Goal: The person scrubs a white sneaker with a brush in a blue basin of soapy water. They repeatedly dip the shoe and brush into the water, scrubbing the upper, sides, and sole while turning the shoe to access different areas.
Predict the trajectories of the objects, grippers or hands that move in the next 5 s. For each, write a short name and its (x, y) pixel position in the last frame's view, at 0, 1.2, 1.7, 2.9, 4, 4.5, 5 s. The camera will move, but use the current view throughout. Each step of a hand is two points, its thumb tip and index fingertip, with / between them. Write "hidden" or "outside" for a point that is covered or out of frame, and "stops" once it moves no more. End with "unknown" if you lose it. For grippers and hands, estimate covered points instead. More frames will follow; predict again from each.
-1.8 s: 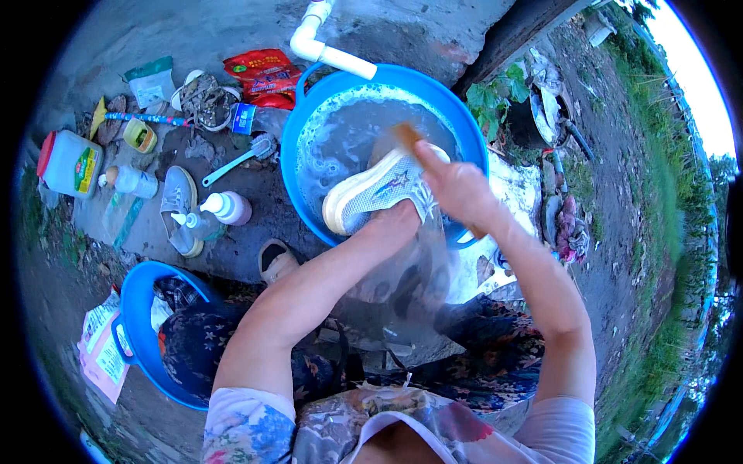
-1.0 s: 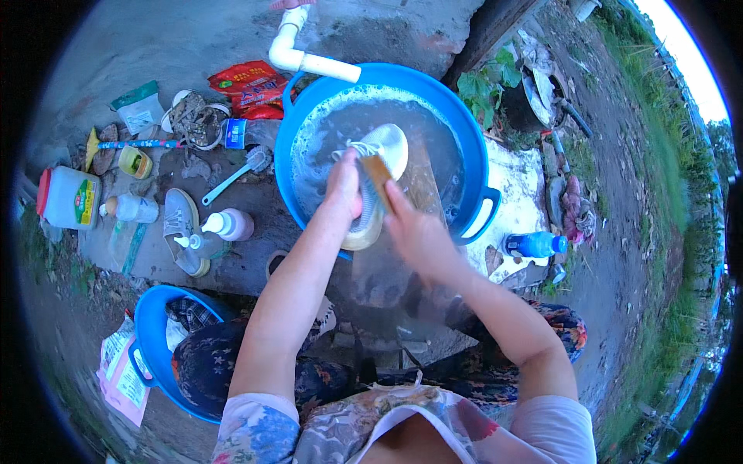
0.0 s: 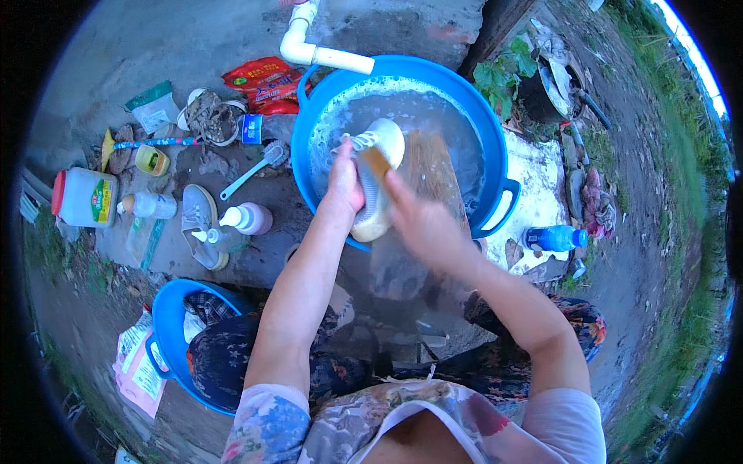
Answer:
white mesh sneaker: (374, 180) (400, 174) (402, 175) (402, 169) (405, 163) (403, 167) (412, 159)
wooden scrub brush: (385, 177) (429, 160) (422, 153) (426, 164) (412, 139) (427, 178) (489, 155)
left hand: (352, 136)/(376, 138) (390, 132)/(408, 133) (384, 131)/(411, 130) (375, 126)/(405, 130) (373, 113)/(418, 125) (379, 119)/(420, 132) (441, 156)/(444, 161)
right hand: (399, 199)/(404, 164) (425, 185)/(435, 156) (419, 179)/(428, 149) (430, 184)/(435, 154) (417, 174)/(419, 140) (432, 194)/(438, 162) (474, 158)/(485, 135)

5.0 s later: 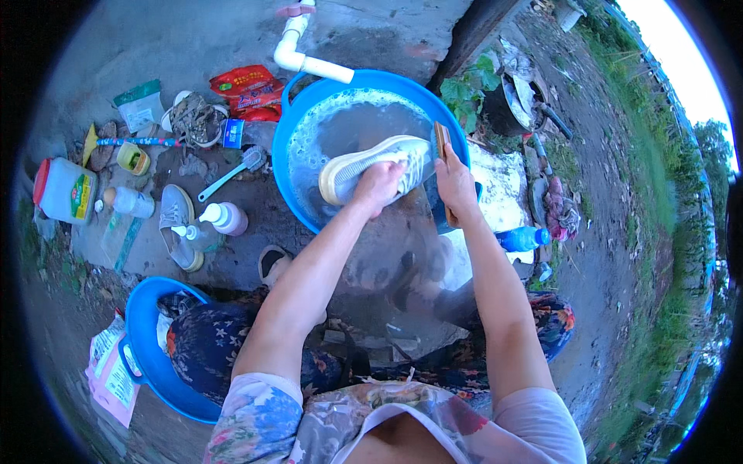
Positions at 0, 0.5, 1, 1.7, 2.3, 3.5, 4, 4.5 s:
white mesh sneaker: (371, 166) (355, 171) (363, 191) (352, 200) (358, 200) (356, 206) (330, 189) (324, 191)
wooden scrub brush: (442, 160) (373, 177) (407, 187) (395, 168) (392, 160) (412, 155) (404, 172) (393, 172)
left hand: (399, 162)/(402, 167) (379, 191)/(376, 180) (359, 158)/(356, 149) (369, 153)/(373, 151) (349, 131)/(372, 144) (376, 168)/(380, 151) (387, 177)/(373, 179) (366, 166)/(364, 156)
right hand: (429, 164)/(439, 143) (388, 199)/(393, 163) (418, 213)/(417, 179) (398, 191)/(406, 168) (383, 176)/(394, 153) (403, 150)/(411, 142) (400, 189)/(410, 167) (388, 194)/(397, 168)

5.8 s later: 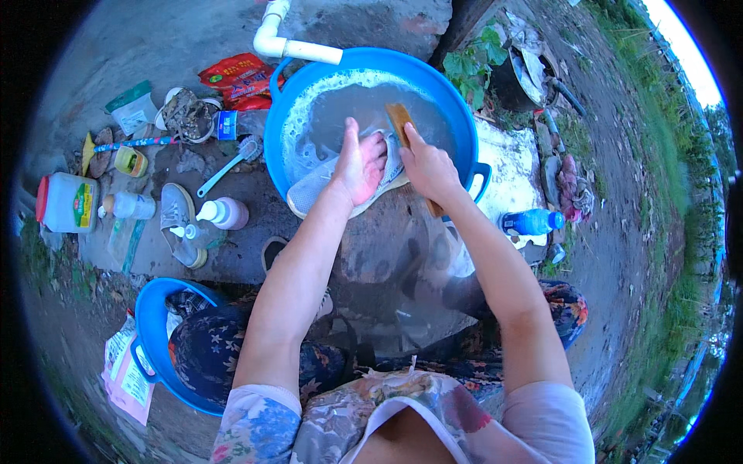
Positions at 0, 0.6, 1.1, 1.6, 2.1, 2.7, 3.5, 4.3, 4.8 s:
white mesh sneaker: (337, 177) (342, 162) (333, 166) (334, 163) (331, 169) (332, 176) (339, 169) (380, 177) (378, 176)
wooden scrub brush: (406, 137) (440, 169) (412, 168) (408, 141) (395, 172) (403, 155) (399, 140) (408, 175) (406, 205)
left hand: (350, 115)/(386, 135) (396, 152)/(393, 146) (392, 153)/(387, 156) (384, 148)/(394, 139) (378, 148)/(388, 140) (407, 192)/(403, 176) (407, 195)/(402, 185) (382, 191)/(372, 177) (380, 188)/(369, 167)
right hand: (406, 154)/(413, 128) (444, 185)/(446, 161) (415, 201)/(426, 170) (404, 169)/(415, 138) (399, 193)/(405, 160) (412, 179)/(417, 147) (409, 161)/(408, 132) (416, 194)/(418, 164) (422, 227)/(418, 191)

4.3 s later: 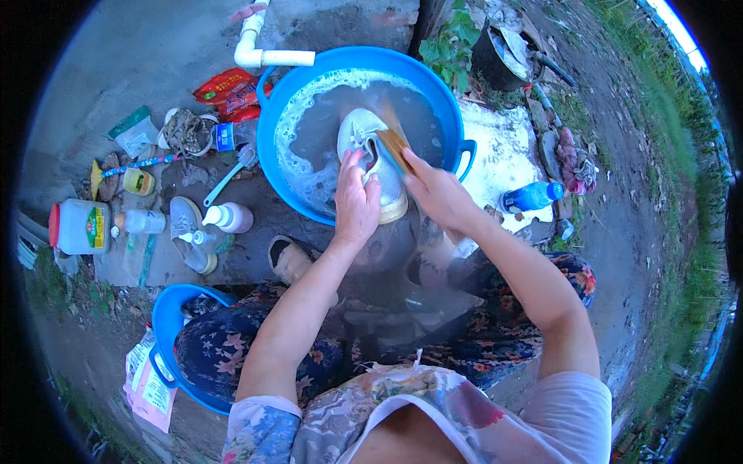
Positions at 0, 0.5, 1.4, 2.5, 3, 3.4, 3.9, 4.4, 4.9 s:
white mesh sneaker: (374, 162) (371, 161) (378, 160) (376, 162) (375, 165) (377, 165) (388, 160) stops
wooden scrub brush: (401, 158) (400, 186) (403, 161) (402, 179) (405, 152) (400, 143) (397, 116) (391, 113) (384, 128)
left hand: (377, 175)/(366, 164) (374, 172)/(362, 154) (378, 172)/(371, 171) (379, 176)/(370, 181) (375, 184)/(368, 182) (381, 185)/(370, 185) (393, 184)/(382, 182) (392, 180)/(382, 178) (390, 181)/(382, 171)
right hand: (410, 175)/(409, 146) (417, 205)/(410, 171) (416, 184)/(415, 156) (418, 202)/(412, 169) (413, 171)/(411, 146) (408, 161)/(405, 139) (400, 129)/(400, 111) (395, 125)/(390, 105) (398, 142)/(388, 123)

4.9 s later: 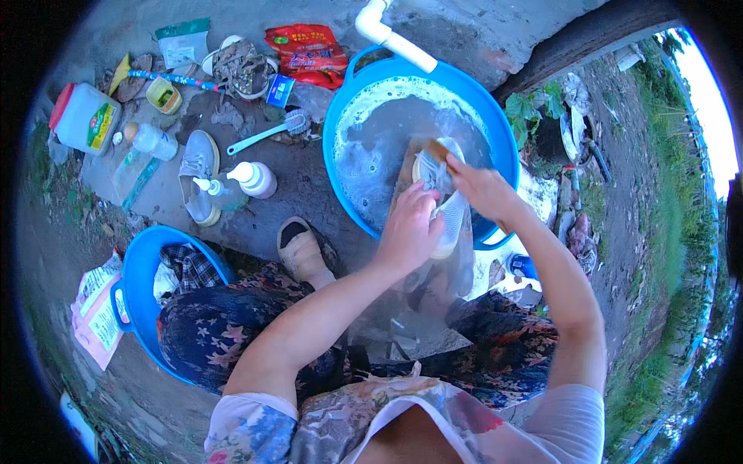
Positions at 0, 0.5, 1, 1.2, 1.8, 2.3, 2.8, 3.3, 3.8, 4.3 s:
wooden scrub brush: (447, 159) (429, 176) (440, 155) (451, 145) (439, 158) (459, 143) (457, 138) (470, 201) (455, 180) (474, 158)
left hand: (439, 215)/(435, 202) (436, 214)/(434, 203) (437, 215)/(437, 203) (446, 213)/(442, 201) (435, 214)/(434, 200) (449, 214)/(445, 201) (439, 218)/(435, 208) (442, 183)/(431, 164) (430, 182)/(424, 165) (446, 183)/(440, 165)
right hand: (456, 178)/(451, 155) (452, 183)/(440, 157) (449, 170)/(443, 148) (452, 167)/(446, 148) (450, 175)/(446, 153) (459, 158)/(461, 139) (459, 141)/(459, 127) (476, 221)/(478, 194) (458, 201)/(462, 180) (469, 172)/(475, 155)

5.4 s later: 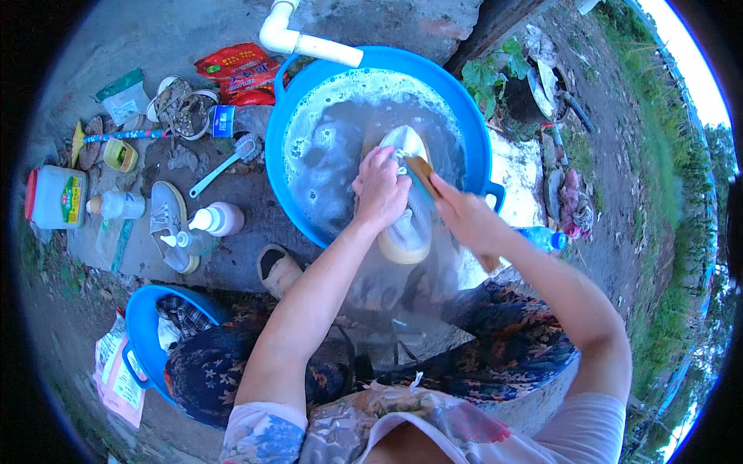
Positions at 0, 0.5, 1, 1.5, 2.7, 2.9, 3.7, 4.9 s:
white mesh sneaker: (406, 197) (419, 195) (423, 194) (417, 193) (418, 184) (401, 181) (396, 189) (380, 176)
wooden scrub brush: (430, 183) (436, 148) (442, 137) (436, 150) (422, 132) (407, 174) (506, 151) (401, 212)
left hand: (404, 181)/(396, 168) (416, 178)/(408, 165) (420, 176)/(414, 165) (413, 177)/(405, 166) (449, 230)/(442, 218) (437, 229)/(428, 217) (379, 140)/(385, 130) (360, 213)/(344, 180)
right hand: (439, 206)/(440, 177) (438, 158)/(440, 141) (438, 150)/(445, 130) (439, 171)/(442, 148) (432, 153)/(426, 128) (417, 183)/(405, 157) (510, 170)/(509, 144) (413, 235)/(413, 199)

